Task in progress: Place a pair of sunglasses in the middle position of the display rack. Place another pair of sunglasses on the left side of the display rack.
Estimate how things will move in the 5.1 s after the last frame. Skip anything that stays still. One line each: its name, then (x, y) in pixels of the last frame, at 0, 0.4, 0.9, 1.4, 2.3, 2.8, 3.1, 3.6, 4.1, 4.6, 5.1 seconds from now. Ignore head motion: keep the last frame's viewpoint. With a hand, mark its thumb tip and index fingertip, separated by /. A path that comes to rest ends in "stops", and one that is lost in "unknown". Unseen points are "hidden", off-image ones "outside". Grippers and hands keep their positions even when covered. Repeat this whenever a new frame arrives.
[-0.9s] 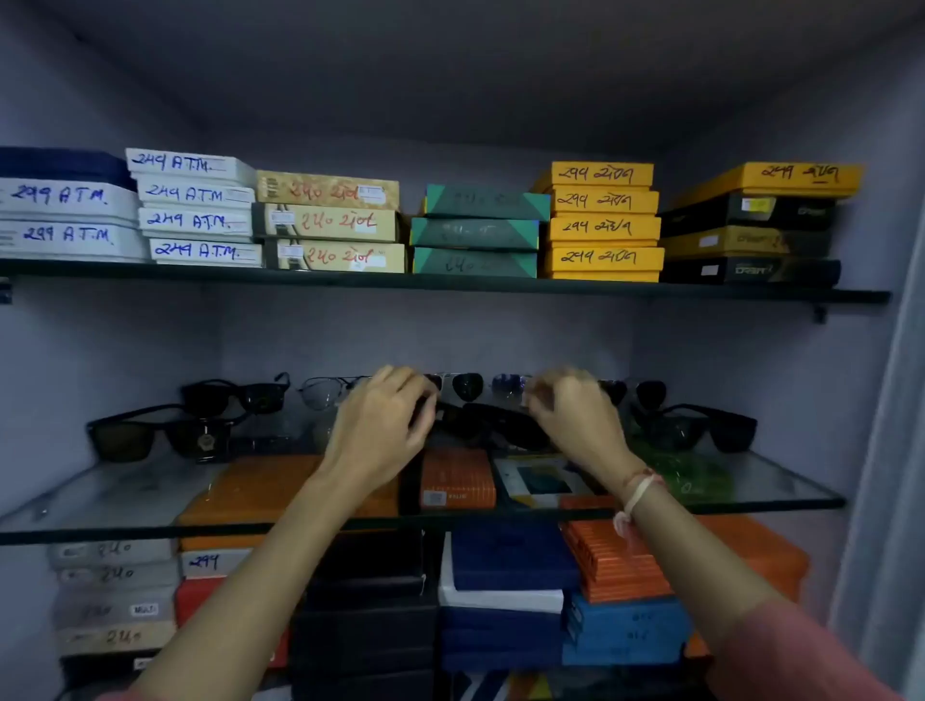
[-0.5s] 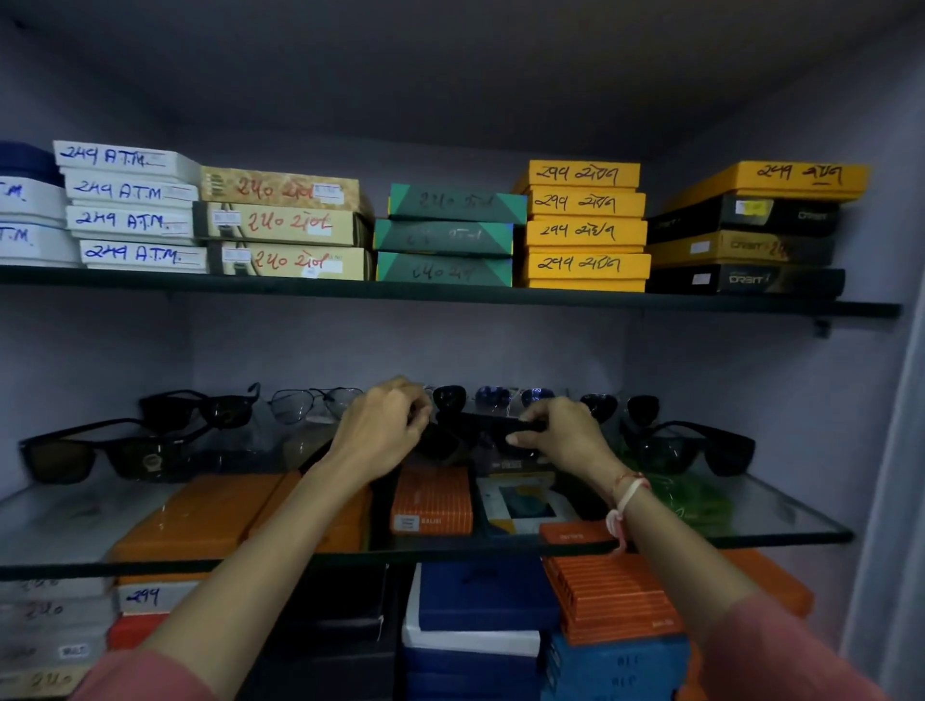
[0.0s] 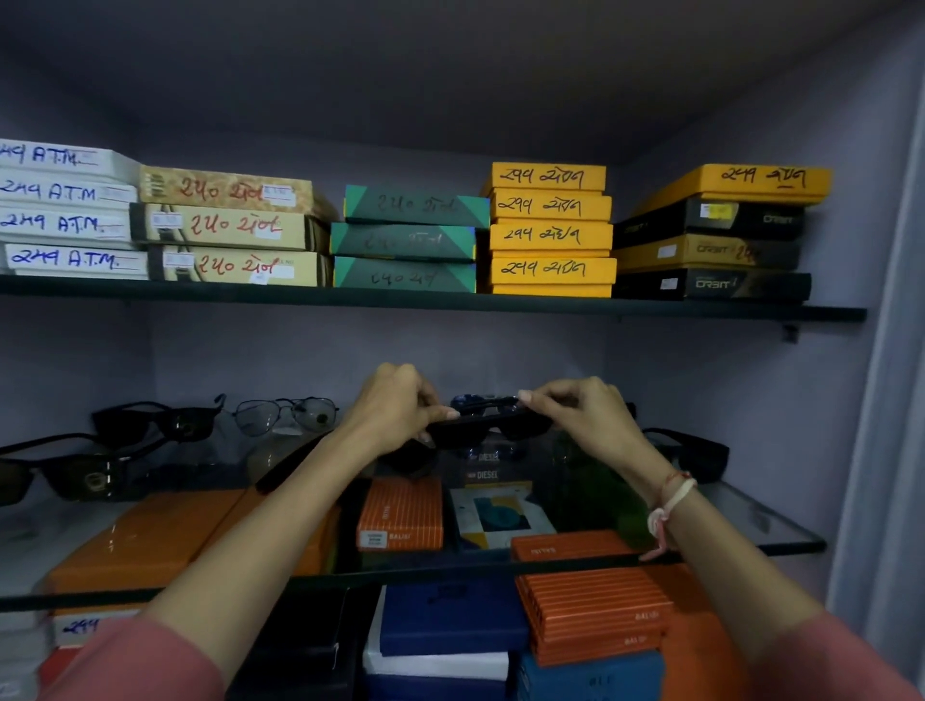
black sunglasses: (488, 425) (512, 436) (521, 459) (539, 456) stops
dark sunglasses with brown lenses: (396, 457) (396, 457) (388, 451) (380, 445) (353, 444) (390, 445) (390, 463) (392, 462) (392, 462) (392, 462) hidden
brown-tinted sunglasses: (292, 464) (292, 464) (292, 464) (292, 464) (292, 464) (292, 464) (293, 464) (294, 465) (317, 430) (327, 435) (322, 463)
left hand: (455, 412)/(441, 413) (457, 408)/(448, 422) (480, 430)/(457, 436) (348, 453)/(318, 423) (321, 429)/(308, 431) (338, 409)/(325, 409) (321, 431)/(297, 433) (272, 453)/(238, 450) (236, 437)/(232, 422) (207, 432)/(191, 432) (182, 443)/(161, 441)
right hand: (517, 395)/(518, 403) (566, 402)/(567, 400) (582, 422)/(586, 428) (409, 439)/(435, 444) (368, 410)/(389, 419) (440, 408)/(440, 404) (447, 420)/(457, 426) (407, 403)/(422, 396) (277, 404)/(295, 408) (301, 383)/(303, 378) (296, 430)/(311, 428)

